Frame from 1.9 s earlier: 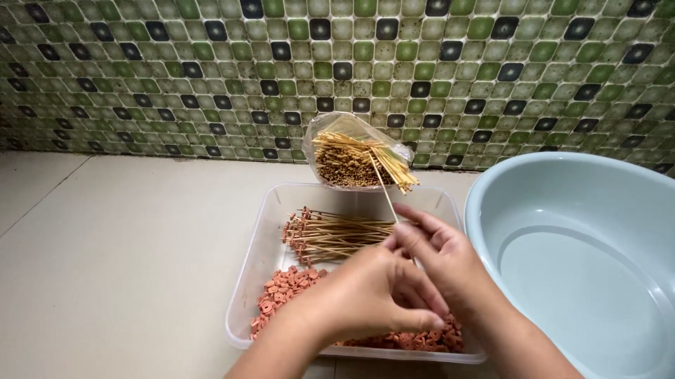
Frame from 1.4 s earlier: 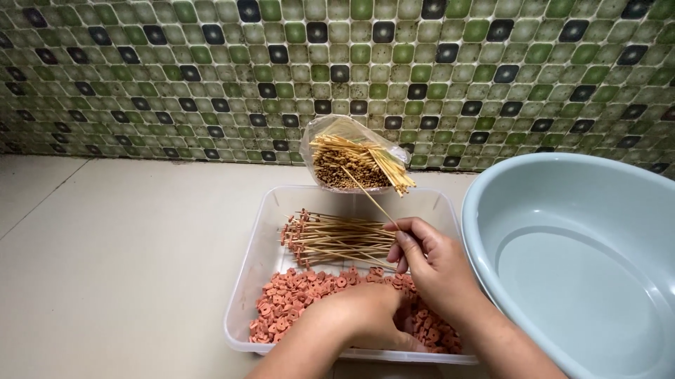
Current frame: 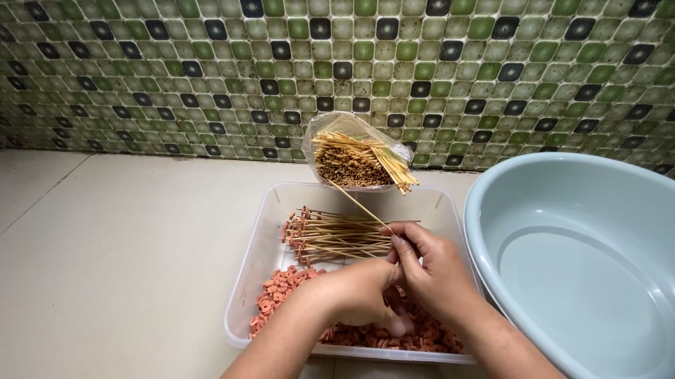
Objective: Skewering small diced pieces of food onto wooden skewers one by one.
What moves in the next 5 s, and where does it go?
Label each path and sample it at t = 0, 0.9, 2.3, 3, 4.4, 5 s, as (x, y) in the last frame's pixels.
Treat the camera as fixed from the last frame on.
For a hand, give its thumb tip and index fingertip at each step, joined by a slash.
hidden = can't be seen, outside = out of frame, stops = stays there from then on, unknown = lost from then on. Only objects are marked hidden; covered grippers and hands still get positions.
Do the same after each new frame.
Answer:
thin wooden skewer: (377, 218) (373, 222) (354, 234) (356, 238) hidden hidden
left hand: (392, 332)/(408, 312) (392, 338)/(409, 318) (318, 220)/(314, 206) (322, 225)/(322, 219) (329, 244)/(344, 244) (337, 265)/(335, 235)
right hand: (398, 245)/(380, 235) (397, 247)/(382, 235) (393, 267)/(361, 239) (394, 269)/(362, 240) (399, 268)/(386, 257) (406, 280)/(393, 237)

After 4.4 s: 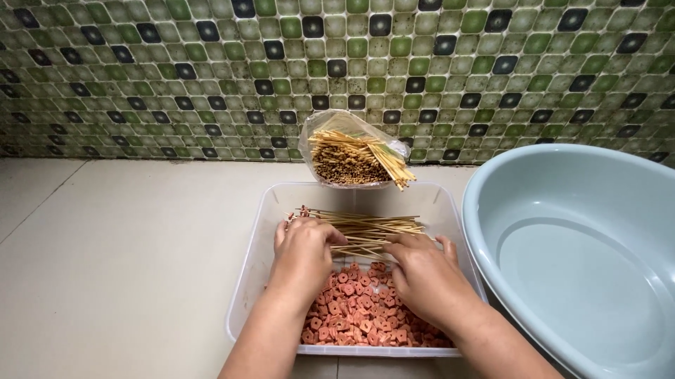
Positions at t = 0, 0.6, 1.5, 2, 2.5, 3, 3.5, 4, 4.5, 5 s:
thin wooden skewer: hidden hidden hidden hidden (402, 217) (401, 199) (375, 213) (374, 215) (360, 216) (351, 233)
left hand: (328, 244)/(344, 243) (337, 265)/(334, 235) (379, 185)/(401, 163) (390, 172)/(406, 140) (428, 315)/(431, 301) (410, 324)/(420, 311) (419, 343)/(422, 327) (412, 339)/(406, 328) (355, 259)/(358, 246) (311, 213)/(309, 202)
right hand: (399, 266)/(386, 255) (407, 278)/(392, 235) (407, 283)/(386, 235) (404, 276)/(386, 237) (419, 218)/(398, 205) (410, 229)/(397, 217) (396, 242)/(384, 227) (395, 244)/(383, 230) (391, 258)/(364, 215) (388, 267)/(355, 235)

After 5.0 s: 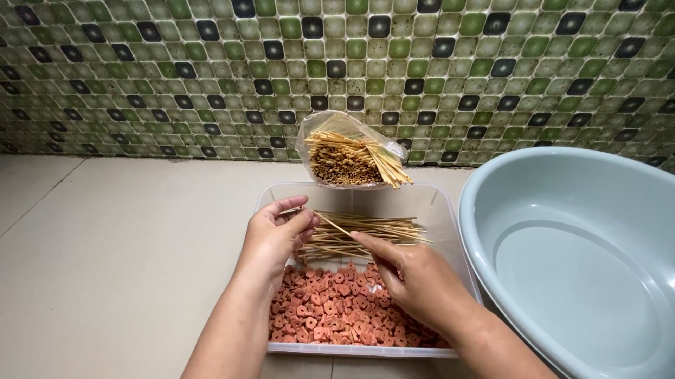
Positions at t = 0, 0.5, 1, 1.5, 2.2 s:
thin wooden skewer: (347, 233) (347, 238) (348, 239) (349, 240) (356, 243)
left hand: (308, 213)/(306, 201) (305, 216)/(302, 203) (307, 221)/(304, 208) (309, 222)/(313, 216) (313, 217)/(315, 214)
right hand: (384, 268)/(351, 236) (388, 272)/(355, 242) (386, 272)/(354, 243) (384, 270)/(355, 242) (380, 264)/(368, 250)

